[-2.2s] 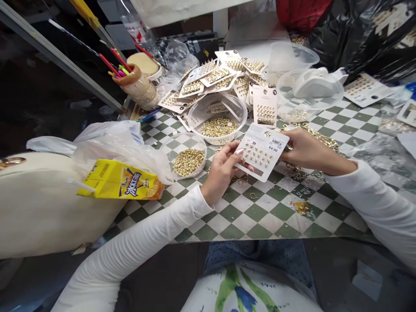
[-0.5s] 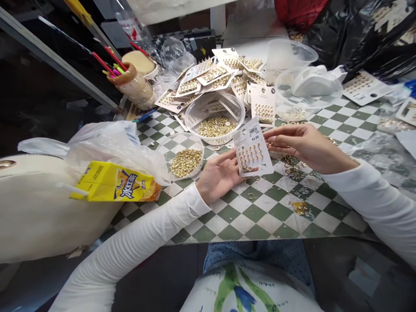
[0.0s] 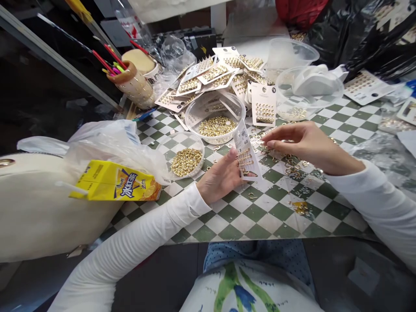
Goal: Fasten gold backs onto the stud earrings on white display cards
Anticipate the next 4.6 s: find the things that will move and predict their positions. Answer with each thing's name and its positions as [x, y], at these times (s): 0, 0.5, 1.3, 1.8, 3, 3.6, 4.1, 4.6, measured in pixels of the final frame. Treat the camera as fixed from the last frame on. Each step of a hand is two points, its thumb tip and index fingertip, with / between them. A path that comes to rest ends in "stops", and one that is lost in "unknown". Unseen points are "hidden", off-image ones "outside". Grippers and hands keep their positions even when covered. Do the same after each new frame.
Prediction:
white earring display card: [247, 153] [232, 156] [232, 153] [231, 152] [233, 154] [239, 156] [250, 164] [240, 158]
left hand: [241, 147]/[256, 149] [215, 131]/[254, 147] [220, 134]/[254, 140] [221, 132]/[257, 143] [221, 133]/[255, 148] [231, 142]/[256, 141] [265, 182]/[255, 139] [266, 177]/[238, 135]
right hand: [266, 145]/[263, 142] [272, 166]/[275, 165] [272, 157]/[272, 156] [276, 159]/[276, 155] [274, 152]/[269, 153] [270, 146]/[261, 144] [276, 144]/[270, 126] [274, 159]/[267, 151]

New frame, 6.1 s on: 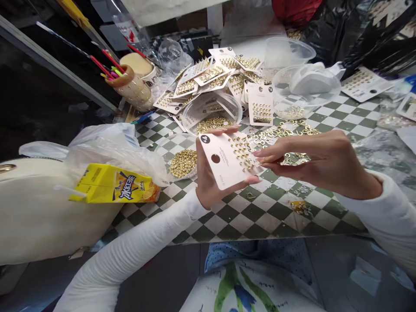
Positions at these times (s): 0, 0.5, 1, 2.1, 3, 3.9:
white earring display card: [229, 159] [223, 155] [223, 155] [233, 180] [226, 146] [230, 144]
left hand: [262, 190]/[225, 139] [258, 175]/[222, 133] [255, 174]/[215, 132] [259, 184]/[268, 152] [249, 158]/[242, 139] [252, 161]/[248, 152]
right hand: [269, 169]/[258, 160] [268, 160]/[253, 145] [265, 157]/[262, 155] [269, 159]/[266, 151] [257, 160]/[254, 160] [253, 158]/[253, 163]

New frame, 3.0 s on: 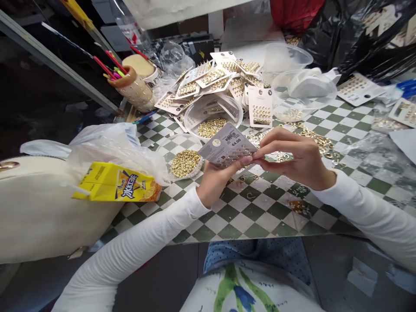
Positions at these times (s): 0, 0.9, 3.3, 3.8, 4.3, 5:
left hand: [250, 158]/[243, 140] [253, 162]/[248, 152] [245, 153]/[239, 148] [245, 153]/[240, 149] [244, 153]/[238, 149] [241, 154]/[234, 149]
right hand: [258, 161]/[255, 160] [253, 159]/[253, 163] [300, 127]/[296, 143] [297, 108]/[312, 141] [274, 124]/[269, 123] [267, 142]/[260, 142]

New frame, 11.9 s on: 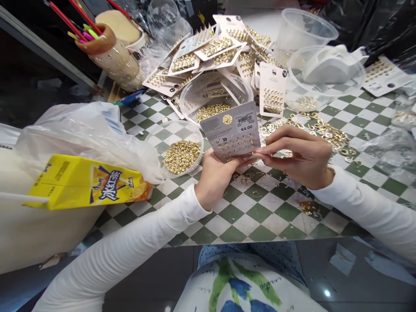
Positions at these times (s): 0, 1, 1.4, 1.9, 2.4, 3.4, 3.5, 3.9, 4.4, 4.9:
white earring display card: [232, 133] [231, 133] [231, 135] [235, 138] [235, 139] [238, 140] [239, 140] [233, 137] [233, 137] [244, 143]
left hand: [257, 151]/[252, 144] [257, 149]/[249, 137] [249, 152]/[243, 148] [250, 154]/[242, 152] [252, 154]/[242, 149] [251, 154]/[245, 152] [251, 154]/[245, 153] [252, 150]/[242, 147] [248, 151]/[240, 148] [248, 150]/[246, 148]
right hand: [261, 154]/[260, 157] [258, 152]/[261, 156] [257, 156]/[255, 158] [256, 155]/[263, 164] [255, 156]/[264, 165] [256, 155]/[264, 163] [256, 155]/[263, 162] [257, 156]/[257, 154] [257, 154]/[258, 157] [258, 156]/[259, 162]

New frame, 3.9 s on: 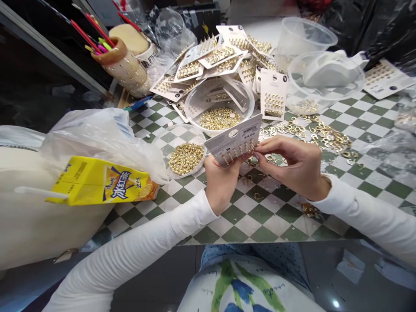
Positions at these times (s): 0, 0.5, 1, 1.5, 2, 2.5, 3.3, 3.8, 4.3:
white earring display card: [235, 140] [235, 139] [245, 146] [229, 138] [232, 138] [238, 141] stops
left hand: [253, 152]/[244, 149] [250, 153]/[241, 150] [249, 152]/[247, 150] [251, 151]/[240, 143] [251, 152]/[242, 143] [248, 151]/[241, 142] [247, 150]/[248, 143] [248, 150]/[241, 143] [249, 150]/[240, 139]
right hand: [259, 158]/[258, 156] [259, 156]/[259, 158] [259, 158]/[260, 164] [278, 180]/[278, 179] [277, 171]/[280, 172] [259, 158]/[265, 153] [261, 157]/[267, 151] [264, 152]/[282, 160] [264, 158]/[287, 171]

